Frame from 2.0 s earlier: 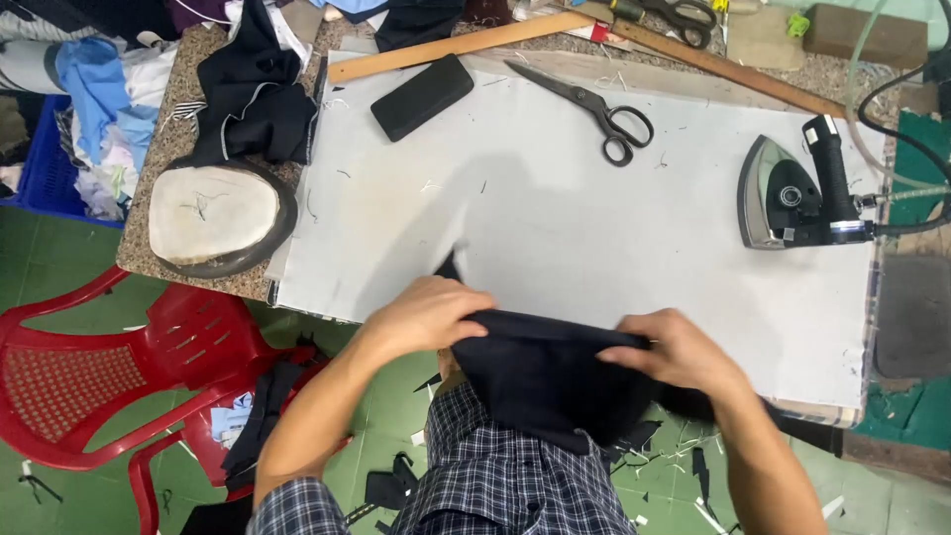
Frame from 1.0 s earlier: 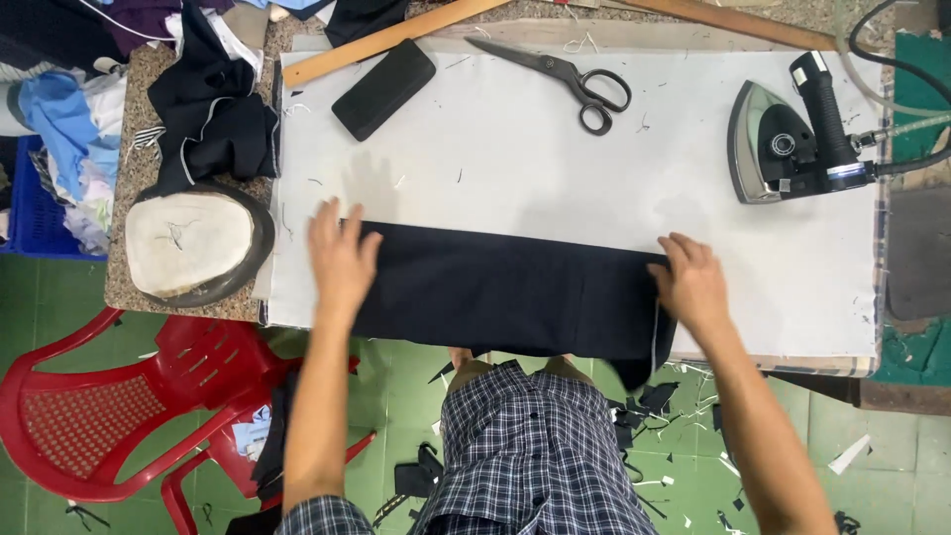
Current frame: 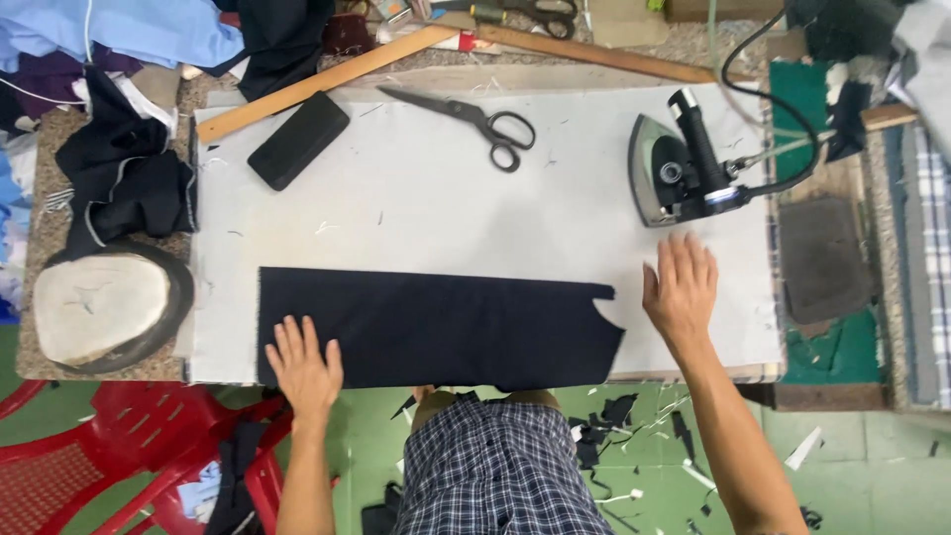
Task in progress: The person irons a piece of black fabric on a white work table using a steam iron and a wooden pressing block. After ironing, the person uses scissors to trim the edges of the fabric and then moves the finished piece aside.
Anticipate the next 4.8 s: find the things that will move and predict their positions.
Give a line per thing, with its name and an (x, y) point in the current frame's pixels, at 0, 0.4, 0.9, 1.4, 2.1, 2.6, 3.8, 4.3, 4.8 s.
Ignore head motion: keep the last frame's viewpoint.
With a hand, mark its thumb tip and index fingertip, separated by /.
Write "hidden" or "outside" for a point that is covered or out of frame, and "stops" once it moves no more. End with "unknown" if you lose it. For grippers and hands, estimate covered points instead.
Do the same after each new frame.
steam iron: (679, 169) (676, 168) (668, 233) (405, 268) (324, 263) (331, 263) (343, 285) (344, 286) (336, 287)
dark wooden pressing block: (299, 140) (299, 140) (299, 140) (299, 140) (299, 140) (299, 140) (549, 316) (556, 302) (556, 302)
left hand: (333, 341)/(308, 318) (388, 394)/(354, 375) (433, 332)/(411, 298) (285, 295)/(265, 271) (340, 237)/(329, 217) (291, 160)/(261, 115) (548, 350)/(533, 320) (412, 450)/(453, 408) (482, 416)/(496, 385)
right hand: (645, 262)/(659, 242) (692, 154)/(715, 123) (667, 197)/(679, 207) (391, 273)/(397, 238) (295, 282)/(305, 255) (294, 283)/(305, 255) (291, 289)/(304, 267) stops

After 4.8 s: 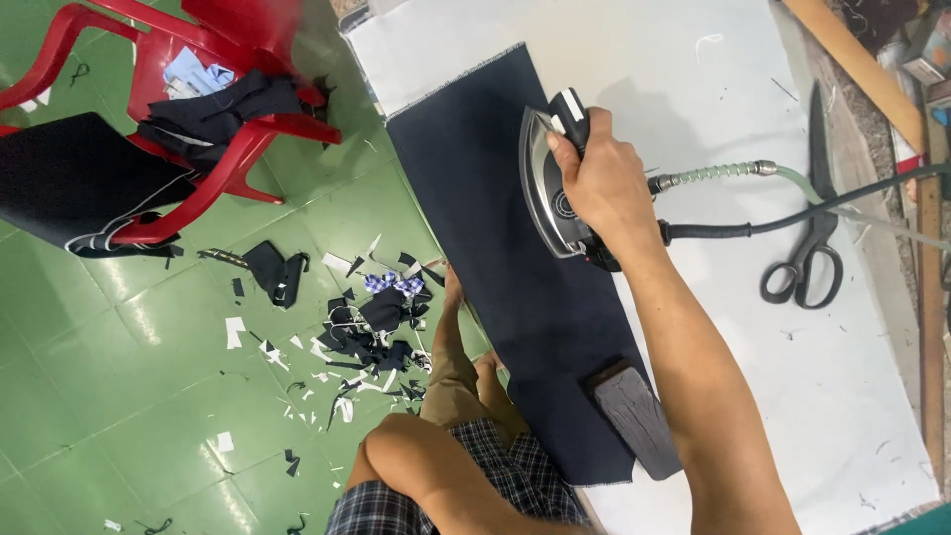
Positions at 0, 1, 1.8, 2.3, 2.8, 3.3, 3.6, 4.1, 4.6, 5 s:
steam iron: (568, 186) (551, 100) (555, 141) (587, 224) (591, 233) (591, 227) (586, 216) (552, 116) (536, 68) (530, 45)
dark wooden pressing block: (639, 421) (639, 421) (639, 421) (644, 433) (644, 429) (644, 428) (617, 400) (514, 248) (505, 224) (501, 222)
left hand: outside (501, 164)/(455, 110) (637, 423)/(646, 374) (654, 479)/(670, 423) (646, 481)/(670, 422) (629, 422)/(667, 419) (592, 432)/(615, 375) (506, 279)/(506, 229) (496, 254)/(498, 201) (503, 251)/(495, 199)
right hand: (552, 137)/(584, 128) (531, 52)/(568, 53) (538, 71)/(575, 77) (570, 167)/(604, 167) (577, 177)/(605, 176) (568, 177)/(601, 175) (566, 175)/(598, 175) (526, 79)/(564, 81) (519, 19)/(555, 20) outside

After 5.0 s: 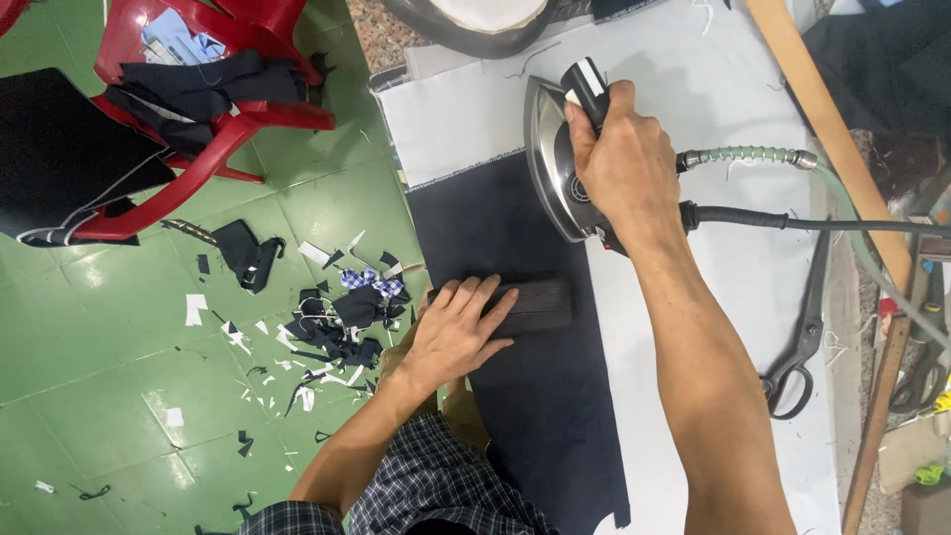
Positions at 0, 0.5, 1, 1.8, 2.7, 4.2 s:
steam iron: (580, 159) (577, 139) (600, 267) (626, 424) (588, 408) (580, 410)
dark wooden pressing block: (513, 306) (512, 305) (522, 172) hidden hidden hidden
left hand: (512, 339)/(514, 291) (513, 340)/(513, 291) (503, 214)/(502, 163) outside/(625, 495) stops
right hand: (571, 106)/(612, 107) (570, 77)/(613, 86) (590, 240)/(620, 231) (622, 396)/(640, 389) (532, 405)/(565, 365) (527, 400)/(568, 367)

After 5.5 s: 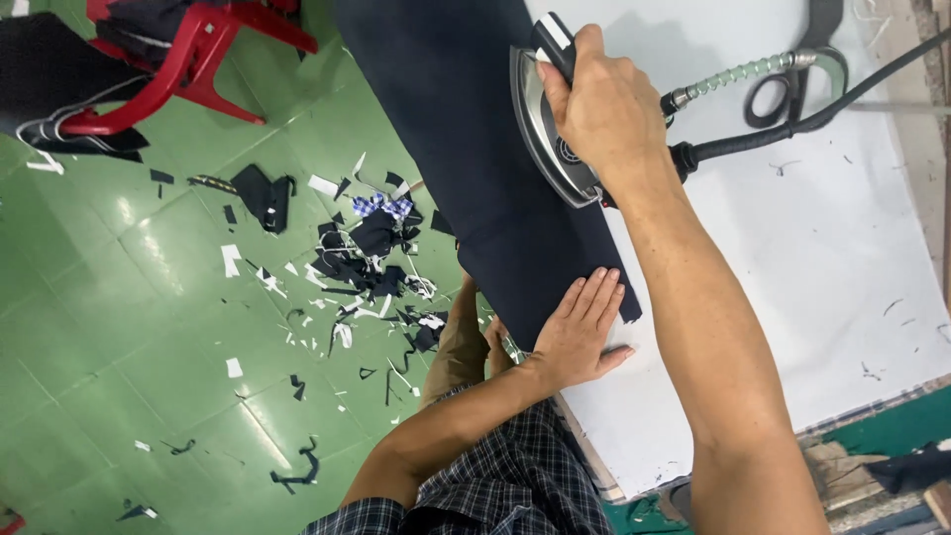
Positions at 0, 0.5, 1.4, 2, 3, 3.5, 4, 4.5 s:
steam iron: (568, 126) (599, 187) (616, 277) (617, 288) (608, 316) (600, 339) (598, 343) (604, 346)
left hand: (633, 350)/(622, 285) (636, 377)/(628, 315) (607, 413)/(608, 397) (586, 396)/(581, 351) (571, 424)/(570, 386) (443, 371)/(440, 348) (389, 366)/(383, 344) (411, 371)/(404, 349)
right hand: (541, 66)/(581, 60) (582, 129)/(616, 134) (606, 231)/(640, 235) (610, 244)/(639, 241) (608, 273)/(635, 272) (600, 310)/(633, 311) stops

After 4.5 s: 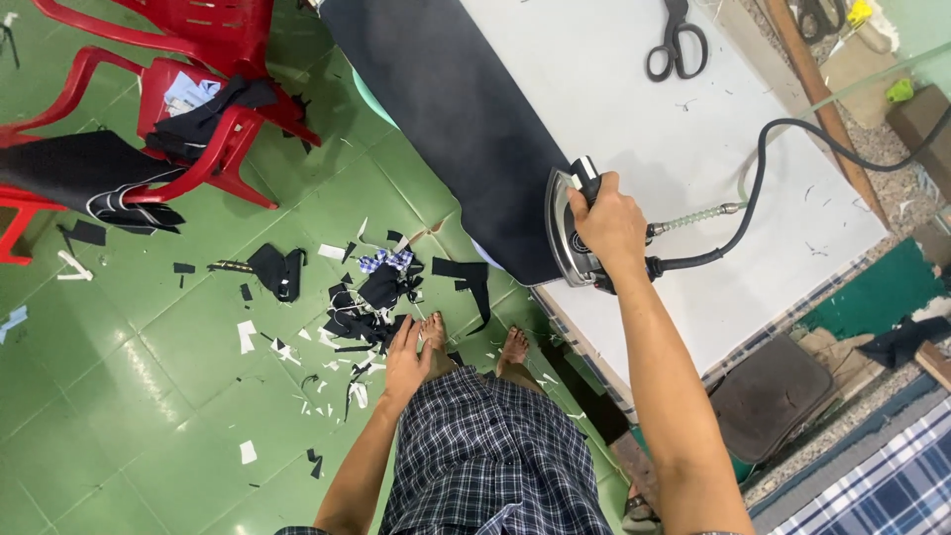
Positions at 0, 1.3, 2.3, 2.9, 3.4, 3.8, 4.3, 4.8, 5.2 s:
steam iron: (582, 226) (584, 161) (600, 188) (601, 190) (601, 188) (602, 184) (586, 157) (547, 96) (531, 74)
left hand: (431, 339)/(422, 320) (589, 290)/(567, 250) (584, 291)/(568, 253) (584, 292)/(568, 254) (584, 292)/(568, 254) (586, 290)/(568, 252) (597, 280)/(584, 246) (612, 248)/(599, 211) (613, 243)/(597, 210)
right hand: (572, 193)/(601, 196) (569, 129)/(589, 124) (588, 157)/(609, 152) (587, 161)/(610, 152) (588, 160)/(610, 153) (580, 154)/(608, 150) (570, 140)/(594, 130) (535, 83)/(557, 70) (516, 57)/(545, 42)

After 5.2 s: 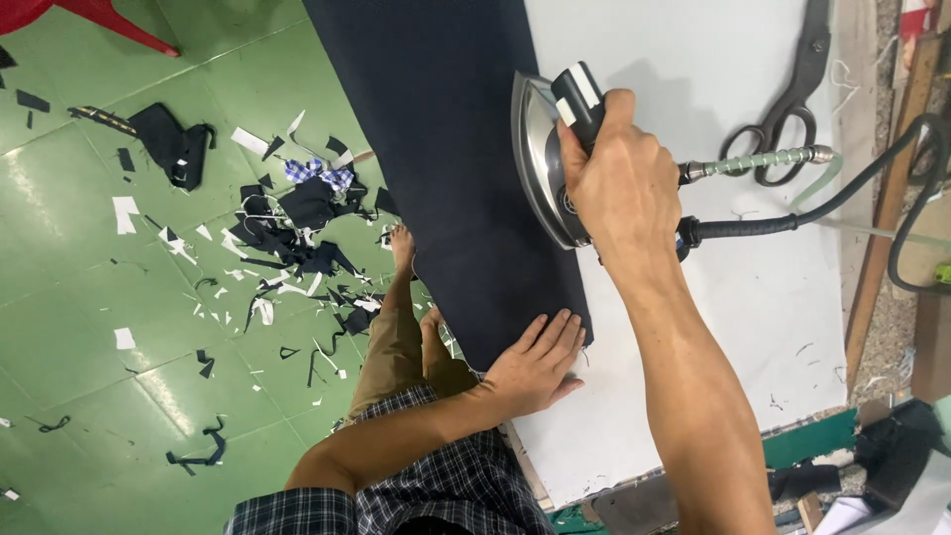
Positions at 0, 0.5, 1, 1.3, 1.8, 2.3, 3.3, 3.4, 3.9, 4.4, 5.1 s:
steam iron: (574, 160) (567, 127) (574, 211) (585, 273) (586, 261) (567, 179) (546, 72) (542, 62) (540, 40) (564, 150) (576, 209)
left hand: (585, 381)/(583, 332) (583, 381)/(584, 334) (577, 392)/(585, 361) (580, 414)/(581, 404) (583, 412)/(574, 405) (579, 410)/(571, 397) (591, 328)/(600, 260) (590, 327)/(600, 259) (591, 325)/(602, 265) (587, 374)/(600, 345) (592, 417)/(606, 415)
right hand: (562, 125)/(613, 122) (558, 74)/(607, 77) (573, 166)/(618, 172) (585, 239)/(617, 240) (575, 230)/(613, 227) (557, 147)/(602, 144) (529, 20)/(591, 15) (523, 8)/outside outside (549, 93)/(603, 94) (565, 170)/(607, 175)

